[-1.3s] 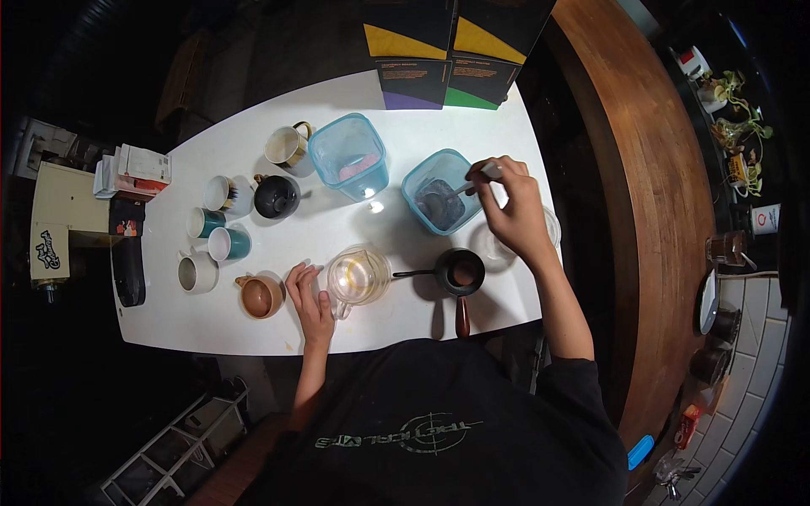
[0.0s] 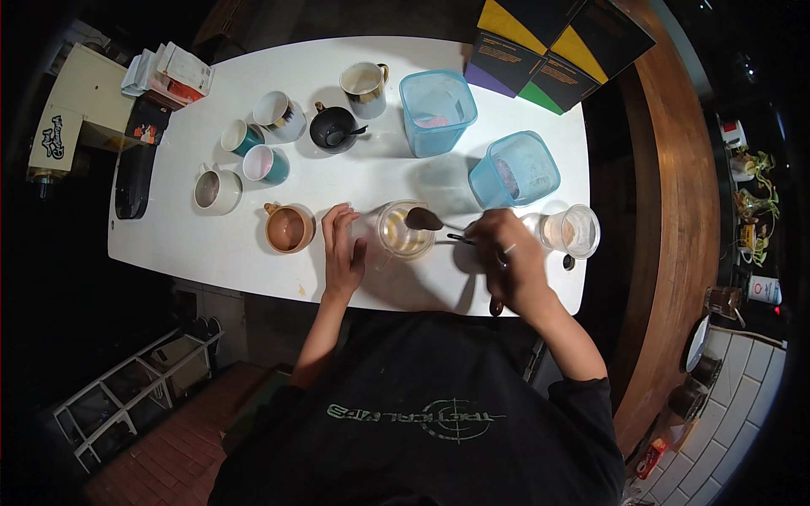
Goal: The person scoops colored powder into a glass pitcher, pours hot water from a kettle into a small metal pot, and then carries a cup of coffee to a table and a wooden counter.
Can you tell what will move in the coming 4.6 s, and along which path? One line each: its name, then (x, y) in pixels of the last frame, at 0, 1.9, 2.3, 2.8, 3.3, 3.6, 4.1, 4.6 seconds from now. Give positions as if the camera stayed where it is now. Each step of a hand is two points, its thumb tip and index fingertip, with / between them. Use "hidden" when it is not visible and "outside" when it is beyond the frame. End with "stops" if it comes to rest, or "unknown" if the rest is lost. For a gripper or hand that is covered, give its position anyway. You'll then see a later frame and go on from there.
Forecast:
large silver spoon: (449, 228) (581, 186) (458, 221) (578, 186) (530, 187) stops
black gooseneck kettle with wooden handle: (481, 259) (481, 259) (481, 259) (481, 259) (481, 259) (481, 259) (500, 250) (510, 264)
left hand: (364, 238)/(356, 213) (367, 242)/(358, 219) (367, 237)/(357, 214) (366, 239)/(357, 214) (370, 239)/(363, 216) (371, 240)/(365, 215) (375, 238)/(372, 215) (374, 237)/(373, 215)
right hand: (478, 248)/(473, 231) (608, 179)/(591, 182) (489, 235)/(481, 223) (604, 190)/(603, 188) (533, 183)/(543, 181) (556, 204)/(580, 198) (515, 276)/(492, 281) (517, 289)/(494, 306)

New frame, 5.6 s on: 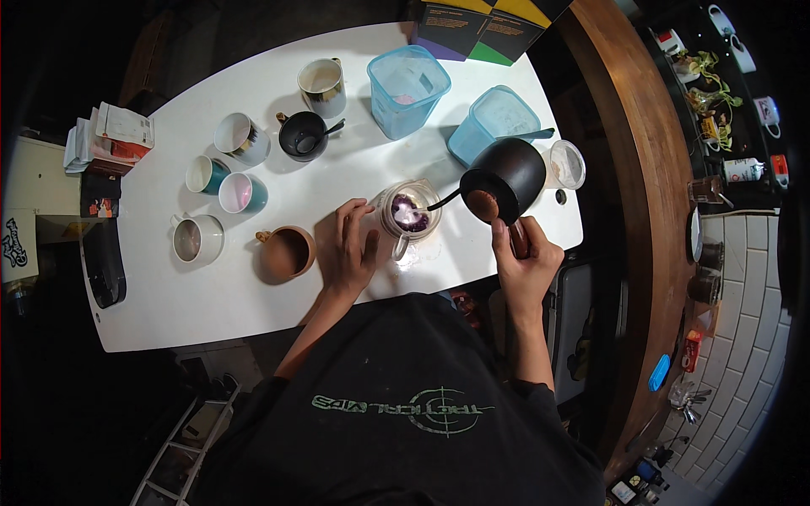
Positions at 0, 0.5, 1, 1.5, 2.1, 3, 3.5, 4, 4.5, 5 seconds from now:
black gooseneck kettle with wooden handle: (502, 181) (503, 178) (482, 179) (496, 174) (491, 171) (472, 152) (475, 150) (468, 147) (467, 155) (464, 167)
right hand: (493, 221)/(510, 235) (494, 223)/(513, 231) (478, 228)/(497, 230) (494, 223)/(514, 228) (487, 222)/(510, 227) (470, 202)/(495, 211) (470, 201)/(495, 206) (466, 200)/(491, 203) (468, 208)/(494, 212) (461, 218)/(487, 219)

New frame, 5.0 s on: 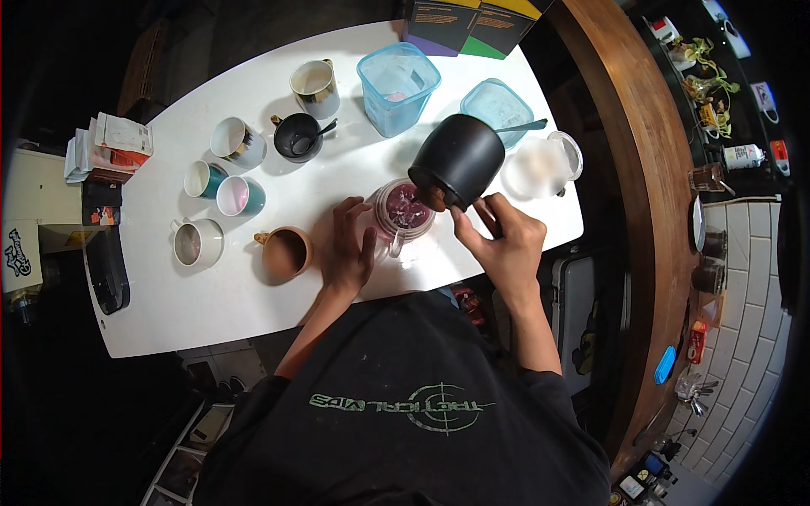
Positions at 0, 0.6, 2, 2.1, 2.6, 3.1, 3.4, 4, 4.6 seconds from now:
black gooseneck kettle with wooden handle: (457, 162) (489, 173) (527, 201) stops
clear glass pitcher: (404, 209) (404, 209) (408, 212) (405, 219) (316, 279) (217, 280) (201, 270) (240, 257) (280, 250)
black spoon: (320, 133) (320, 133) (320, 133) (320, 133) (320, 133) (321, 135) (266, 157) (243, 258) (302, 253)
left hand: (375, 227)/(366, 207) (371, 229)/(358, 208) (391, 225)/(382, 245) (387, 232)/(375, 255) (310, 301)/(292, 333) (246, 302)/(232, 326) (235, 296)/(218, 317) (290, 293)/(259, 307) (325, 291)/(291, 304)
right hand: (456, 213)/(482, 213) (484, 217)/(500, 230) (544, 224)/(528, 233) (567, 235)/(556, 243) (404, 217)/(404, 227) (336, 119)/(345, 132) (309, 150)/(316, 158) (284, 253)/(283, 240) (329, 256)/(324, 238)

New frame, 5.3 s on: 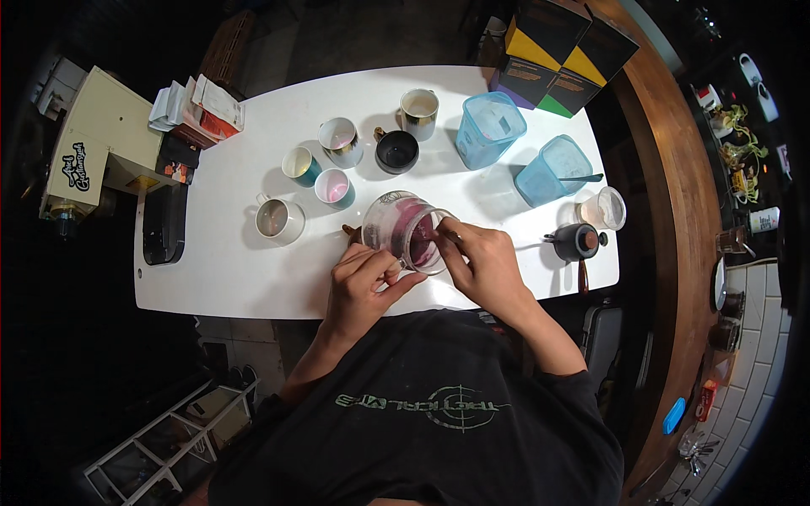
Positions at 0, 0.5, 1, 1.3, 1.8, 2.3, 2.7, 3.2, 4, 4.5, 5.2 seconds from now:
clear glass pitcher: (405, 231) (407, 230) (410, 232) (411, 233) (412, 230) (416, 229) (416, 231) (416, 234) (393, 234) (329, 243) (337, 250)
black spoon: (434, 233) (438, 229) (440, 227) (441, 226) (444, 228) (446, 226) (447, 227) (448, 232) (456, 214) (417, 153) (419, 154)
left hand: (422, 278)/(390, 281) (423, 276)/(392, 278) (424, 275)/(395, 279) (424, 276)/(395, 279) (425, 273)/(396, 277) (429, 272)/(398, 276) (428, 274)/(399, 278) (428, 276)/(400, 280) (398, 267)/(365, 276) (329, 269)/(309, 288) (315, 275)/(319, 292)
right hand: (441, 245)/(439, 228) (445, 241)/(442, 226) (444, 244)/(441, 228) (445, 241)/(442, 225) (450, 237)/(449, 225) (453, 239)/(451, 224) (451, 241)/(449, 224) (454, 239)/(455, 232) (487, 202)/(487, 225) (436, 141)/(439, 161) (427, 170)/(436, 189)

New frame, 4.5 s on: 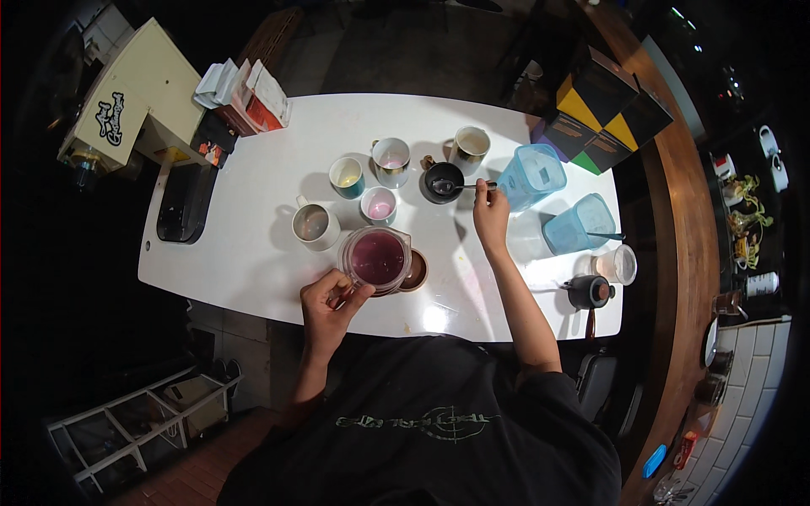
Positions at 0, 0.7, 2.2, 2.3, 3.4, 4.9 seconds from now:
clear glass pitcher: (376, 259) (384, 268) (496, 284) (496, 284) (506, 279) (459, 247)
left hand: (372, 285)/(347, 299) (358, 288)/(357, 306) (492, 313)/(488, 307) (493, 314)/(487, 306) (365, 274)/(354, 262) (330, 251)/(295, 230)
right hand: (481, 179)/(479, 198) (468, 206)/(473, 225) (498, 313)/(492, 308) (498, 314)/(492, 308) (525, 301)/(517, 312) (498, 228)/(498, 259)

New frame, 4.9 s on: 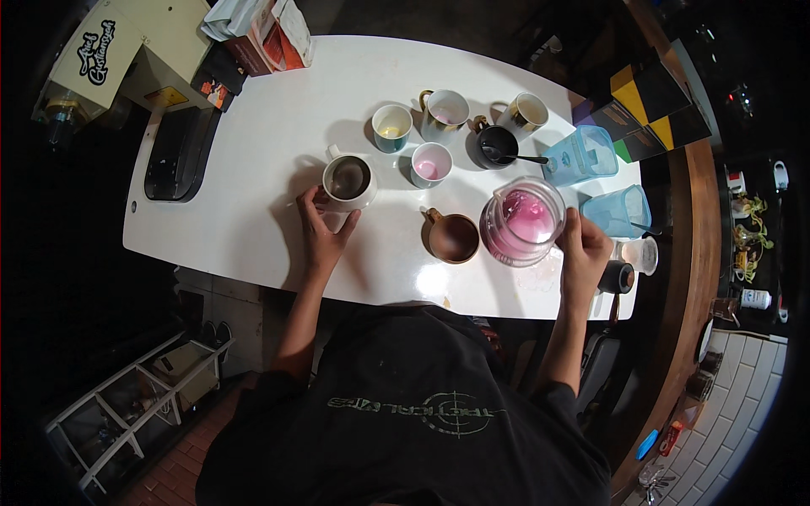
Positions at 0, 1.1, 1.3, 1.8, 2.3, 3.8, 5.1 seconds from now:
clear glass pitcher: (523, 221) (477, 158) (479, 156) (470, 155) (459, 158) (542, 263) (534, 252)
teal cup with pinkish inside: (430, 164) (430, 164) (430, 164) (430, 164) (430, 164) (428, 165) (353, 62)
left hand: (358, 212)/(318, 186) (358, 210)/(326, 187) (359, 210)/(327, 187) (358, 209)/(325, 185) (361, 209)/(329, 187) (436, 186)/(409, 145) (365, 75)/(343, 49)
right hand: (569, 208)/(562, 239) (470, 129)/(484, 137) (466, 129)/(484, 134) (455, 136)/(475, 134) (444, 146)/(457, 147) (576, 267)/(565, 289) (563, 268)/(547, 276)

